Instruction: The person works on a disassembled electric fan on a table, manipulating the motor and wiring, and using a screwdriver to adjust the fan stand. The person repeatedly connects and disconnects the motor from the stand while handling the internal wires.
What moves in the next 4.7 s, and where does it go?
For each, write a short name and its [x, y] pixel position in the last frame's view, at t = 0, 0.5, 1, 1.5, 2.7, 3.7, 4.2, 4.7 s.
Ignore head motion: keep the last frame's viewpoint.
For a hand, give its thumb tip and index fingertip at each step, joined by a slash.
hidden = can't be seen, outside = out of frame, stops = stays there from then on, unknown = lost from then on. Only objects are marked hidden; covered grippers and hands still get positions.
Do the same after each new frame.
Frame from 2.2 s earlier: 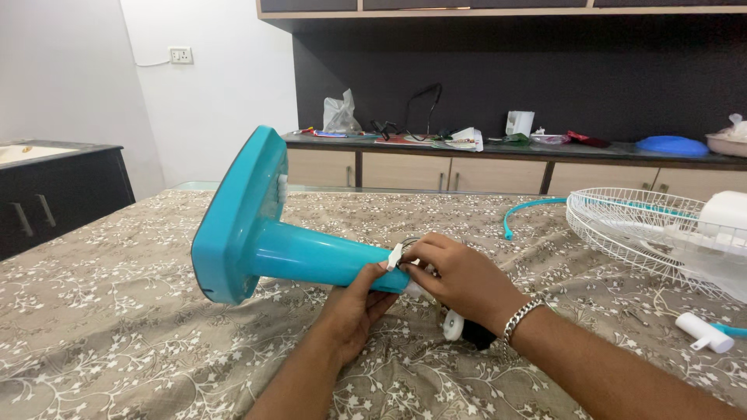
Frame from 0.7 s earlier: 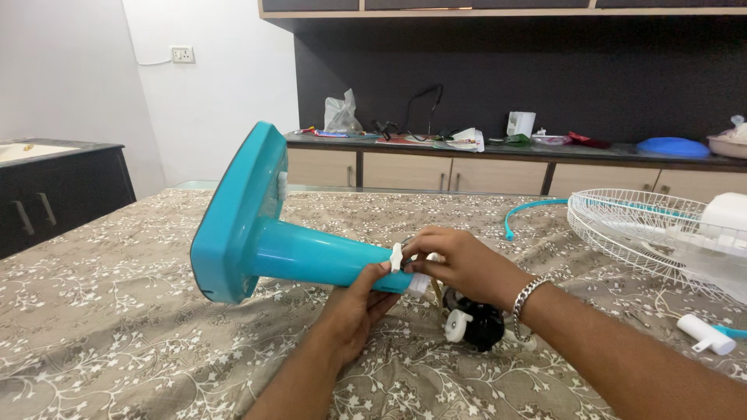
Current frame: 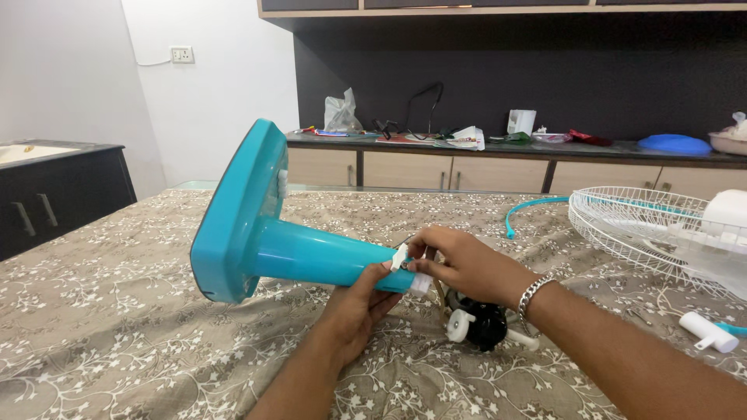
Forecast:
teal fan stand: [266, 245] [269, 245] [269, 245] [268, 243] [269, 244] [273, 226] [274, 205] [247, 163]
fan motor: [479, 321] [479, 321] [479, 321] [479, 321] [479, 321] [475, 293] [473, 264] [498, 271]
white wing knob bolt: [399, 257] [398, 255] [396, 255] [398, 255] [400, 252] [398, 237] [397, 203] hidden
left hand: [384, 263]/[391, 263] [386, 263]/[392, 264] [386, 262]/[390, 263] [386, 263]/[387, 262] [391, 266]/[386, 261] [397, 275]/[381, 257] [387, 236]/[368, 220] [375, 180]/[361, 175]
right hand: [411, 268]/[414, 256] [412, 271]/[414, 260] [409, 267]/[413, 254] [416, 274]/[421, 262] [474, 326]/[482, 258] [469, 339]/[470, 276] [468, 291]/[479, 242] [511, 208]/[513, 250]

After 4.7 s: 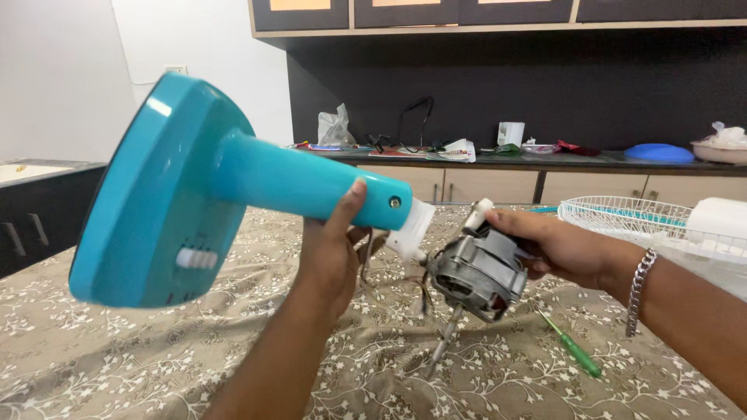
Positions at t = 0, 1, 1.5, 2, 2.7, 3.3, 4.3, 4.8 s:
teal fan stand: [228, 173] [251, 251] [261, 252] [268, 252] [262, 256] [262, 256] [266, 253] [264, 246]
fan motor: [480, 273] [474, 319] [470, 326] stops
green screwdriver: [572, 346] [572, 346] [571, 338] [548, 277] [416, 246] [411, 248] [404, 242] [412, 234]
left hand: [357, 187]/[344, 182] [369, 256]/[361, 258] [373, 258]/[364, 262] [375, 259]/[371, 269] [372, 261]/[367, 269] [372, 261]/[367, 272] [363, 259]/[373, 275] [375, 261]/[356, 266]
right hand: [492, 210]/[496, 251] [487, 263]/[481, 256] [545, 330]/[566, 324] [551, 273]/[544, 281] [424, 229]/[418, 240] [421, 234]/[416, 238] [416, 240]/[411, 210] [428, 229]/[424, 199]

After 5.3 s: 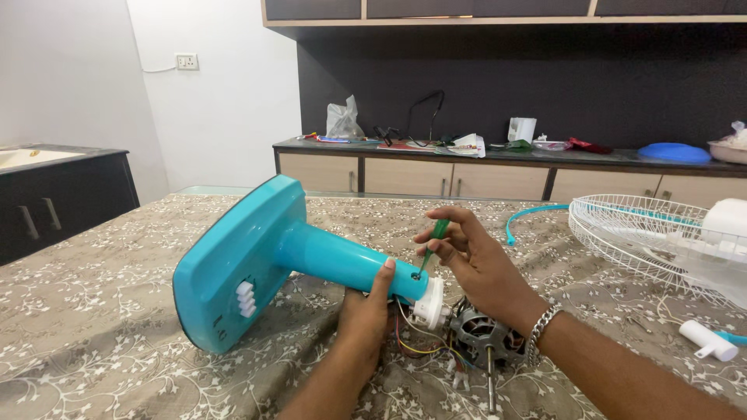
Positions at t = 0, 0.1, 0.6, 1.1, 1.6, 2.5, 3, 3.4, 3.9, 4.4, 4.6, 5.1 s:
right hand: [437, 247]/[429, 218] [438, 244]/[432, 216] [434, 247]/[431, 220] [428, 248]/[422, 212] [440, 231]/[427, 203] [427, 238]/[416, 204] [441, 237]/[433, 193] [442, 244]/[434, 198] [435, 248]/[426, 216] [428, 251]/[421, 220] [440, 243]/[431, 211] [428, 254]/[421, 227]

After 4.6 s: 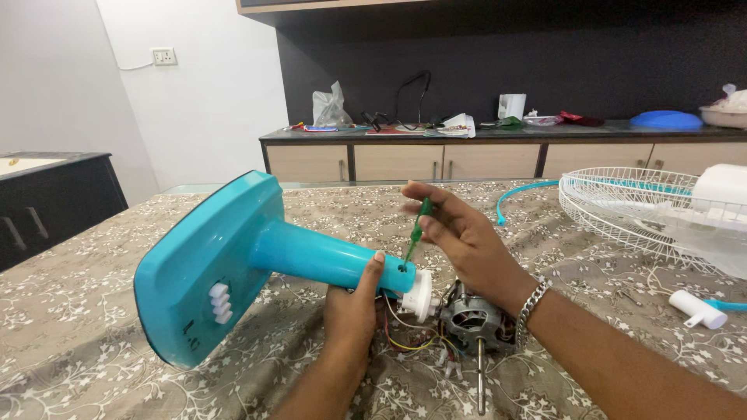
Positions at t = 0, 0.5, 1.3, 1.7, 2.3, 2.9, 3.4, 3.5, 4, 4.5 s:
right hand: [422, 227]/[411, 195] [412, 239]/[403, 212] [417, 236]/[410, 201] [419, 233]/[410, 198] [414, 214]/[405, 167] [414, 227]/[404, 193] [419, 227]/[406, 197] [424, 224]/[412, 193] stops

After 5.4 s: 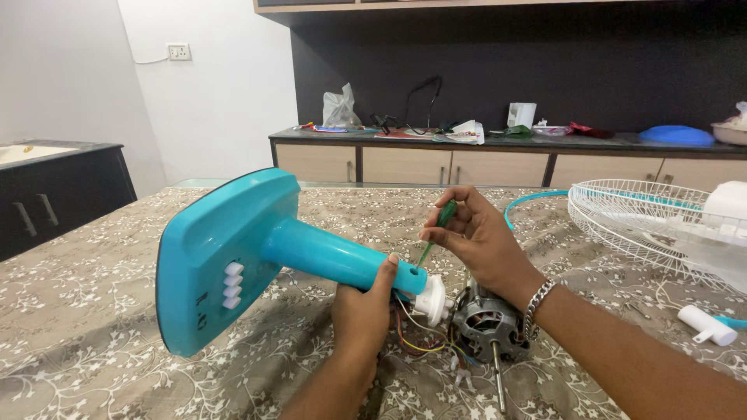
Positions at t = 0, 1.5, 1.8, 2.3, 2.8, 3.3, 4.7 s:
green screwdriver: [435, 232] [424, 235] [428, 234] [424, 231] [429, 235] [426, 233] [562, 277]
right hand: [428, 234]/[433, 207] [430, 231]/[423, 204] [430, 230]/[433, 204] [433, 234]/[419, 192] [431, 236]/[434, 204] [440, 219]/[427, 188] [534, 264]/[534, 249]

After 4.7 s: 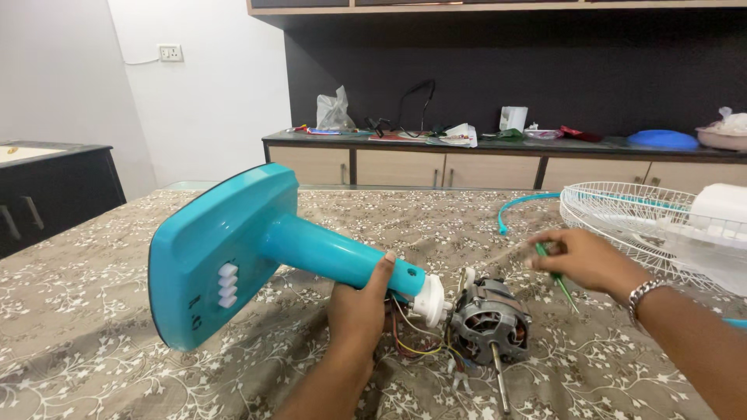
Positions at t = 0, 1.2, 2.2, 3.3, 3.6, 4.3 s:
teal fan stand: [270, 237] [265, 167] [276, 236] [312, 188] [310, 187] [279, 226]
fan motor: [489, 322] [503, 293] [471, 286] [487, 272] [483, 270] [470, 273]
green screwdriver: [556, 275] [570, 315] stops
left hand: [389, 257]/[382, 272] [400, 222]/[387, 217] [352, 242]/[352, 248] [398, 205]/[370, 210] [394, 203]/[370, 210] [357, 232]/[352, 235]
right hand: [527, 264]/[528, 249] [500, 251]/[494, 250] [459, 317]/[475, 274] [433, 333]/[452, 336] [466, 317]/[454, 300] [484, 342]/[458, 331]

